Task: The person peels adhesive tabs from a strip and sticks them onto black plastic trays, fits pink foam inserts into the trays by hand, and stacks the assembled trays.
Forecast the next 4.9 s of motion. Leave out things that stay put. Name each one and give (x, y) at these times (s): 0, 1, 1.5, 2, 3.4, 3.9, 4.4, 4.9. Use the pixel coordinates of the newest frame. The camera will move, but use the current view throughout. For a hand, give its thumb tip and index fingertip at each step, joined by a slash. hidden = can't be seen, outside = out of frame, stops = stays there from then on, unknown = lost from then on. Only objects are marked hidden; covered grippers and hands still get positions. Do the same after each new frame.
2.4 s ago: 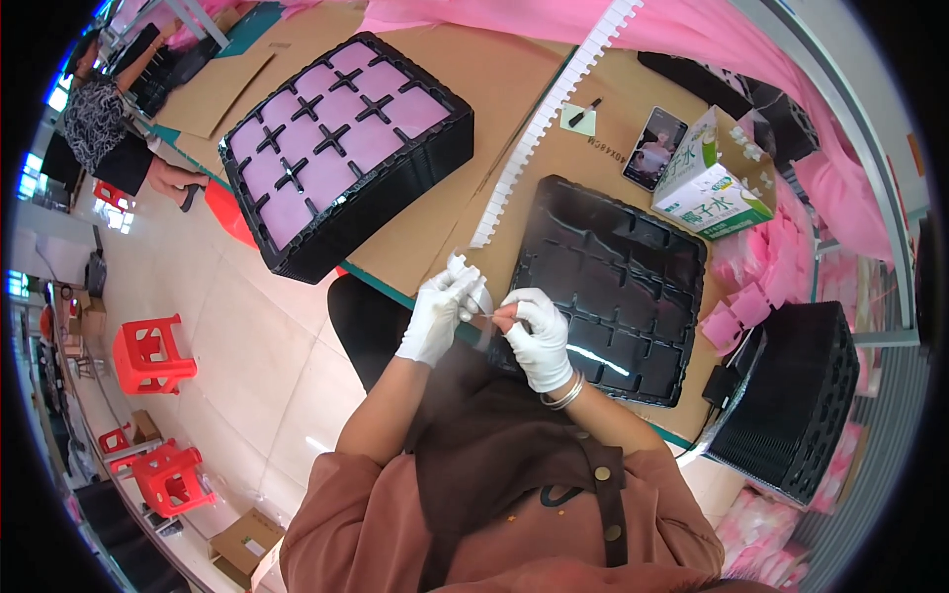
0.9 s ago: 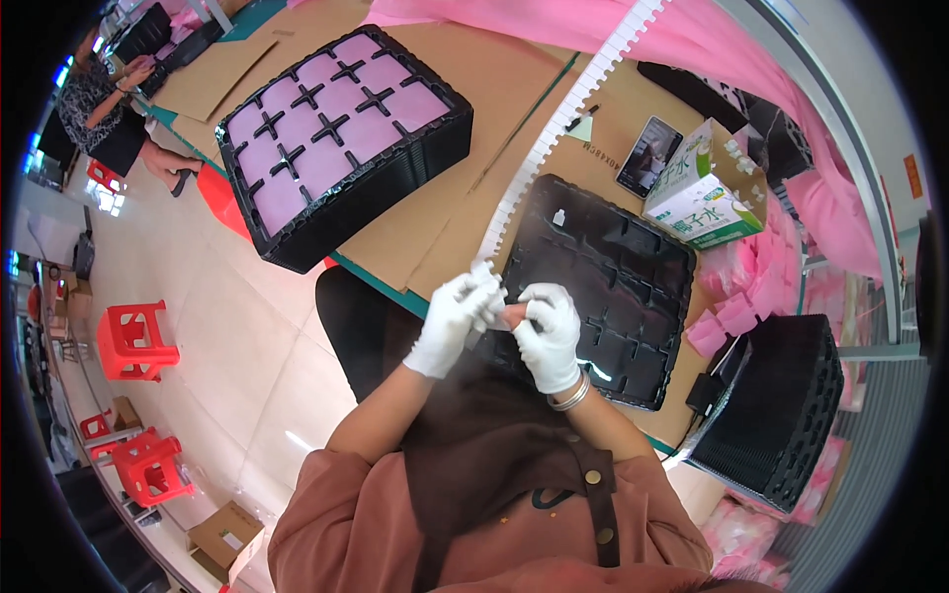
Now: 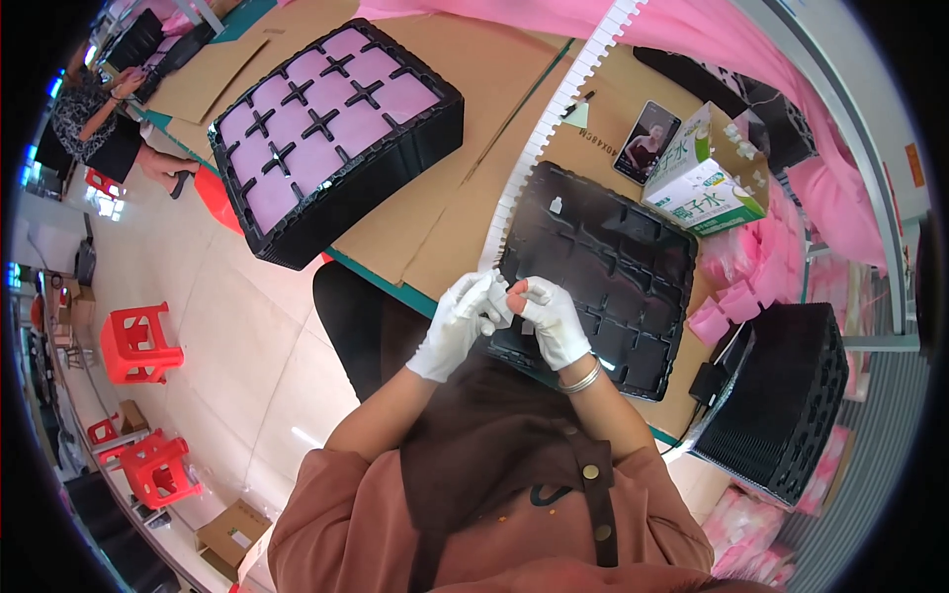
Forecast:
long white strip of adhesive tabs: (531, 151) (593, 140) (596, 146) (568, 156) (626, 182) (620, 175) (601, 135) (576, 128)
left hand: (490, 284)/(498, 282) (496, 274)/(503, 280) (518, 284)/(522, 284) (512, 286)/(516, 291) (490, 292)/(491, 298) stops
right hand: (510, 298)/(512, 297) (667, 256)/(672, 257) (587, 281)/(594, 266) (530, 322)/(538, 318) (656, 366)/(656, 358) (664, 355)/(664, 352) (668, 259)/(667, 251) (676, 265)/(672, 261)

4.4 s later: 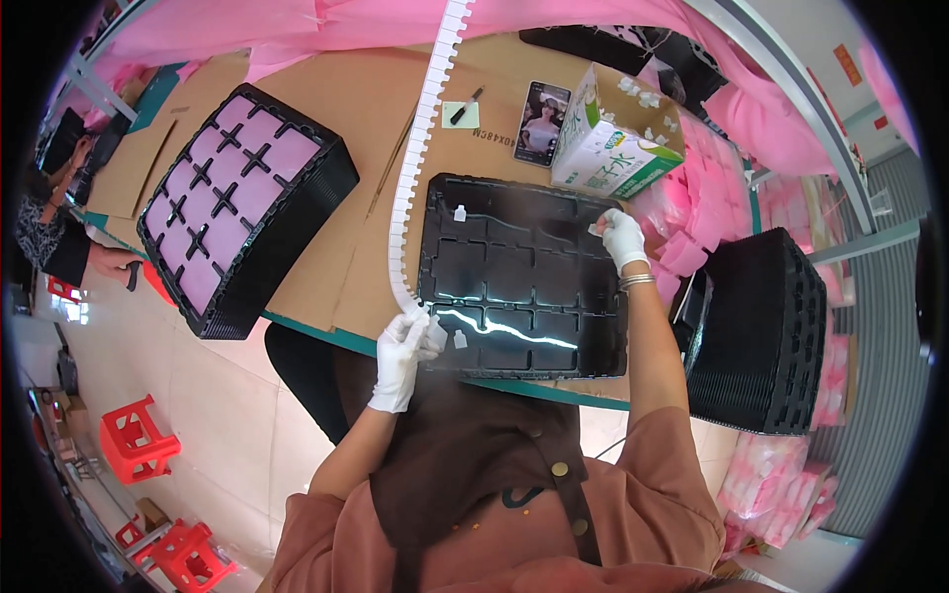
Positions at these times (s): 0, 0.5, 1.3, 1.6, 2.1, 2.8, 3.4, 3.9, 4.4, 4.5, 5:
long white strip of adhesive tabs: (415, 148) (414, 150) (410, 145) (413, 149) (404, 177) (404, 170) (426, 123) stops
pink foam insert sheet: (700, 222) (700, 222) (700, 222) (700, 222) (700, 222) (700, 222) (700, 222) (691, 228) (715, 259) (667, 287) (578, 334)
left hand: (423, 318)/(427, 317) (424, 317)/(428, 318) (437, 321)/(443, 323) (438, 321)/(443, 324) (435, 317)/(440, 320) (429, 318)/(435, 311) (329, 321)/(306, 303) (403, 280)/(392, 256) (506, 302)/(506, 278) (538, 317)/(546, 292) (444, 261)/(513, 285)
right hand: (600, 232)/(597, 224) (609, 236)/(603, 233) (476, 211)/(477, 210) (485, 222)/(484, 221) (480, 340)/(477, 342) (523, 298)/(515, 307) (711, 138)/(707, 121) (690, 261)/(698, 257) (708, 306)/(707, 301) (684, 353)/(678, 352) (664, 280)/(659, 283)

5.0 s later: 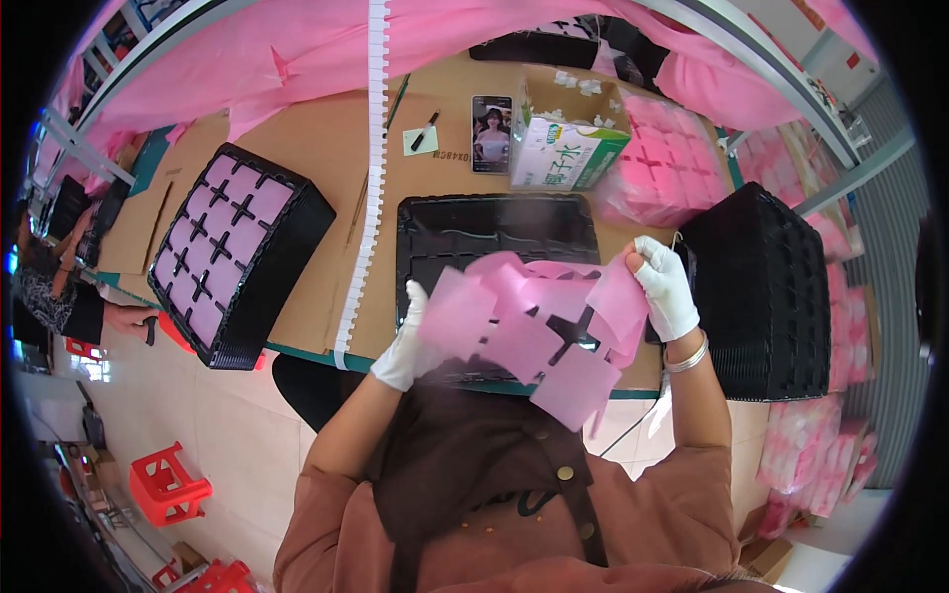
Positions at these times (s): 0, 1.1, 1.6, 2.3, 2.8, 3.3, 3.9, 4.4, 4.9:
pink foam insert sheet: (541, 326) (372, 321) (332, 299) (426, 319) (481, 382) (503, 316) (501, 288) stops
left hand: (406, 276)/(481, 290) (379, 241)/(384, 238) (358, 255)/(367, 240) (283, 325)/(309, 318) (371, 389)/(353, 346) (429, 255)/(404, 226) (427, 229)/(409, 206) (424, 248)/(406, 222) (469, 259)/(459, 230)
right hand: (623, 259)/(619, 263) (537, 280)/(511, 218) (442, 298)/(359, 317) (564, 302)/(560, 290) (655, 380)/(654, 350) (592, 260)/(593, 263) (579, 240)/(585, 243) (590, 249)/(600, 242) (579, 215)/(574, 213)

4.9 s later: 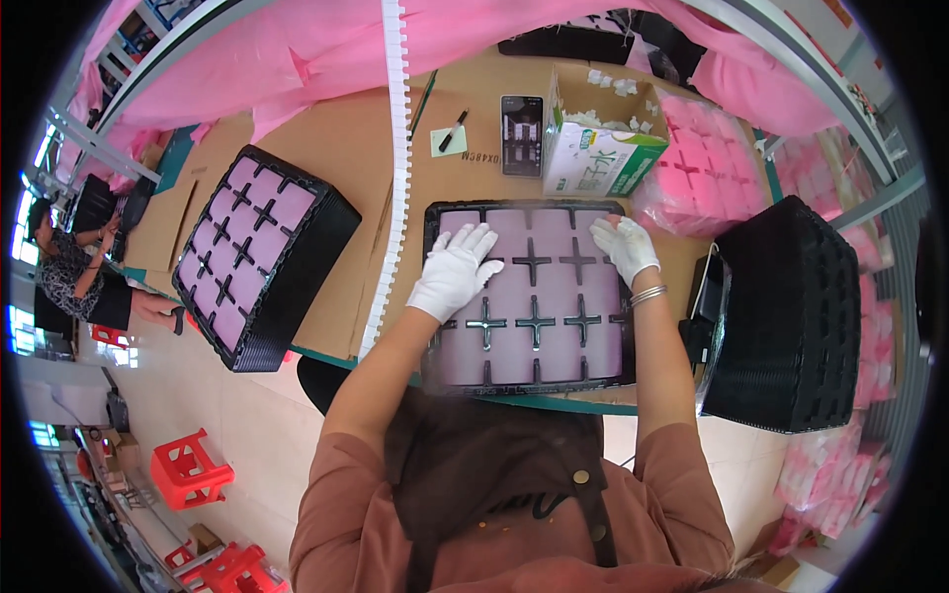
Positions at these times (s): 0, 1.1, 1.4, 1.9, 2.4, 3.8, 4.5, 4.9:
long white strip of adhesive tabs: (402, 175) (402, 175) (402, 175) (402, 175) (402, 175) (384, 183) (379, 188) (372, 188)
black plastic tray: (531, 295) (531, 295) (531, 300) (238, 254) (258, 236) (245, 246) stops
pink foam insert sheet: (532, 295) (533, 295) (534, 299) (238, 254) (258, 236) (244, 247) stops
left hand: (499, 265)/(489, 235) (453, 350)/(414, 305) (444, 361)/(425, 333) (207, 363)/(193, 347) (226, 322)/(220, 324) (379, 307)/(385, 303) (376, 311)/(385, 306) (389, 312)/(396, 320)
right hand: (614, 221)/(608, 219) (624, 335)/(652, 302) (646, 315)/(648, 318) (537, 324)/(528, 318) (425, 258)/(434, 224) (435, 292)/(437, 290) (624, 87)/(626, 88) (423, 332)/(427, 325)

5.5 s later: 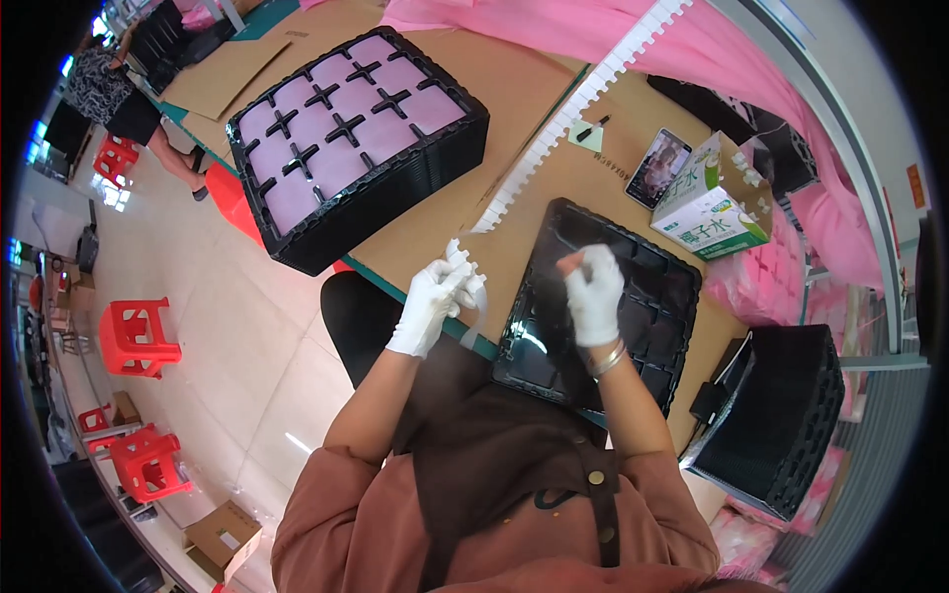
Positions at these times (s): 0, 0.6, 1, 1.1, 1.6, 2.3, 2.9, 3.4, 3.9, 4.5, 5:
long white strip of adhesive tabs: (540, 148) (549, 148) (554, 155) (556, 158) (528, 162) (560, 162) (543, 152) (559, 159) (553, 161) stops
left hand: (468, 266)/(469, 275) (485, 272)/(481, 282) (504, 281)/(507, 285) (508, 289)/(510, 290) (498, 280)/(500, 280) (524, 291)/(524, 297) (503, 282)/(505, 286) (538, 296)/(539, 299) (537, 298)/(534, 307) (531, 309)/(527, 315) (528, 309)/(526, 315)
right hand: (565, 266)/(574, 268) (576, 233)/(588, 223) (522, 300)/(519, 301) (524, 310)/(526, 307) (549, 344)/(551, 338) (540, 341)/(544, 341) (684, 288)/(688, 286) (552, 314)/(549, 311) (609, 347)/(615, 350) (661, 384)/(665, 377) (654, 388)/(656, 381)

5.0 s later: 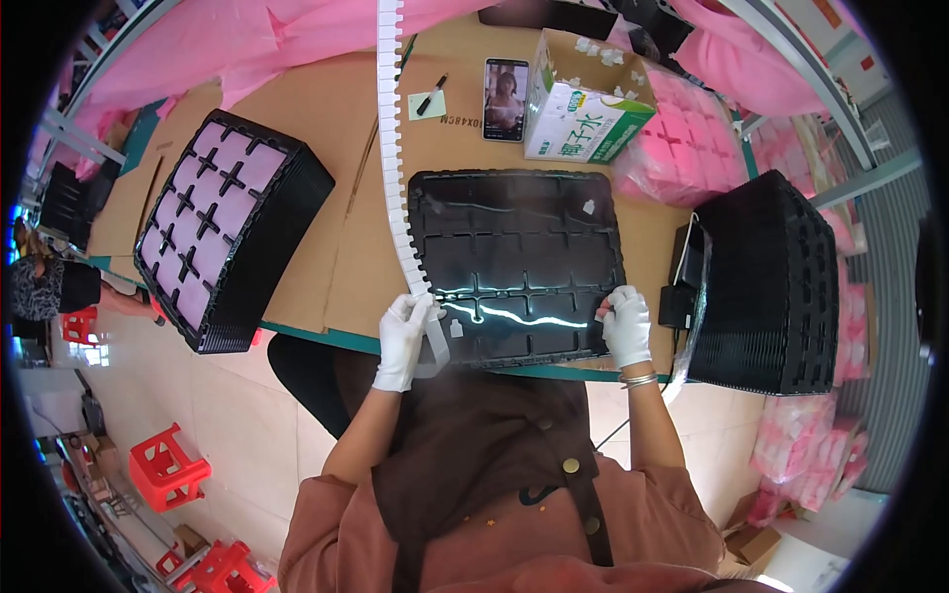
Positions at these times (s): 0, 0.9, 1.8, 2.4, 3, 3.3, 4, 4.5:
long white strip of adhesive tabs: (391, 154) (389, 155) (388, 156) (388, 158) (393, 149) (391, 145) (399, 166) (406, 175)
right hand: (609, 315)/(606, 307) (611, 311)/(615, 305) (606, 316)/(607, 309) (614, 313)/(611, 307) (602, 206)/(599, 199) (592, 207)/(593, 202) (505, 299)/(504, 302) (475, 328)/(470, 323)

